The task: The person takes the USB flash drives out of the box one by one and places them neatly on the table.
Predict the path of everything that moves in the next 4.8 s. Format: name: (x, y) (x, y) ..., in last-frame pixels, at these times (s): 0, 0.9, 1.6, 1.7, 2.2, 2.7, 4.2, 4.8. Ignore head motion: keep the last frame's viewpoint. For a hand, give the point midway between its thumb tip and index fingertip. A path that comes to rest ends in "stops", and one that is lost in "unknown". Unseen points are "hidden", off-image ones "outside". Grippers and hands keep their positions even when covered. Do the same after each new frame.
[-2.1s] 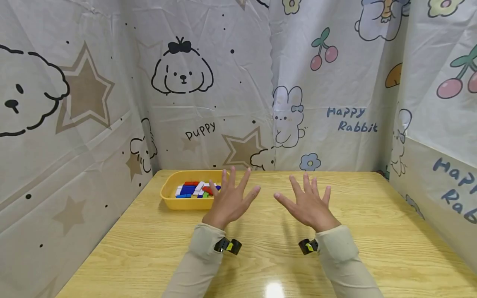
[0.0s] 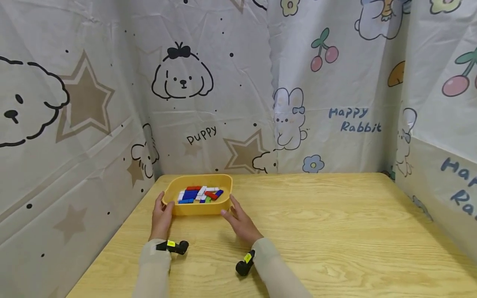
yellow plastic box: (198, 195) (207, 195) (253, 194) (261, 194) (275, 195) stops
red USB flash drive: (211, 195) (220, 196) (263, 195) (270, 195) (283, 196) stops
dark blue USB flash drive: (219, 194) (227, 194) (269, 194) (276, 194) (290, 194) stops
green USB flash drive: (208, 199) (216, 200) (260, 199) (267, 199) (281, 201) stops
left hand: (165, 195) (175, 195) (220, 193) (227, 193) (240, 194) (240, 194) (235, 183) (238, 183)
right hand: (223, 200) (232, 199) (281, 195) (289, 196) (305, 196) (306, 196) (303, 186) (300, 185)

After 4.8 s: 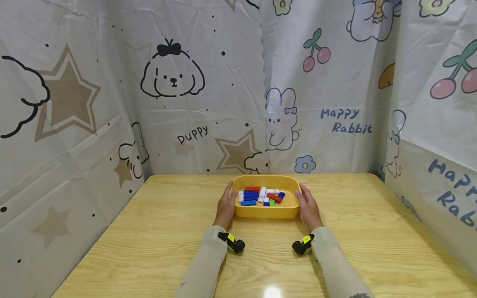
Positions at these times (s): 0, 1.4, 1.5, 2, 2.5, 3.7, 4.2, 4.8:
yellow plastic box: (266, 196) (263, 207) stops
red USB flash drive: (274, 197) (273, 207) stops
dark blue USB flash drive: (281, 195) (279, 206) (278, 206) (276, 207) stops
green USB flash drive: (272, 202) (270, 213) stops
left hand: (230, 184) (225, 197) stops
right hand: (291, 185) (290, 199) (289, 199) (289, 199) (289, 199) (282, 192) (262, 201) (260, 207)

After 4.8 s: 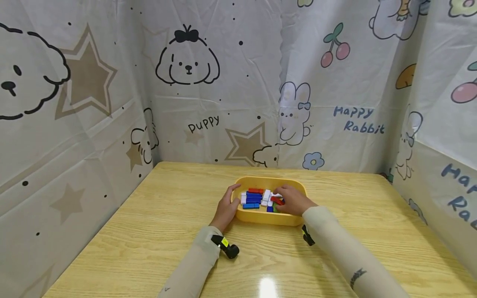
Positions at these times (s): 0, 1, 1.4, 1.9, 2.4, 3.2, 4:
red USB flash drive: (277, 200) (276, 200) (278, 200) (279, 201) (281, 195) (292, 206) (300, 235)
right hand: (268, 200) (269, 201) (269, 200) (269, 201) (271, 196) (281, 207) (290, 235)

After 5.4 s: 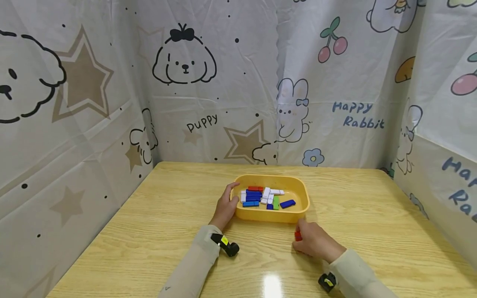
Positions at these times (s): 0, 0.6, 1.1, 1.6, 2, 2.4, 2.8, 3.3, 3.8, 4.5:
right hand: (289, 235) (287, 236) (292, 224) (282, 203) (278, 199) stops

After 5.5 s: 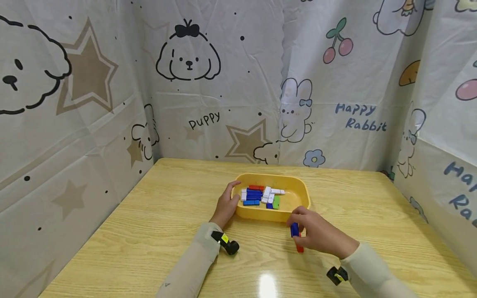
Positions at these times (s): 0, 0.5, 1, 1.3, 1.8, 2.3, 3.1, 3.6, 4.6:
dark blue USB flash drive: (294, 230) (293, 239) stops
right hand: (283, 231) (281, 240) (280, 242) (280, 242) (279, 237) (275, 214) (269, 200) stops

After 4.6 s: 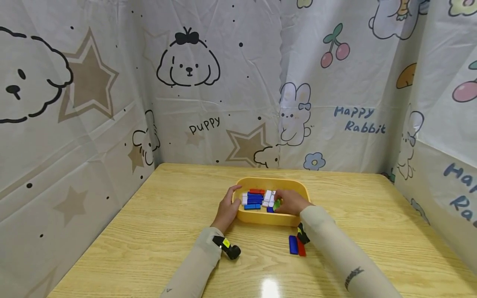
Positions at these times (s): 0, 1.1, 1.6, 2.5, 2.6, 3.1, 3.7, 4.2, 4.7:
green USB flash drive: (277, 204) (279, 202) (281, 217) (283, 238) stops
right hand: (267, 204) (269, 202) (272, 215) (274, 237) stops

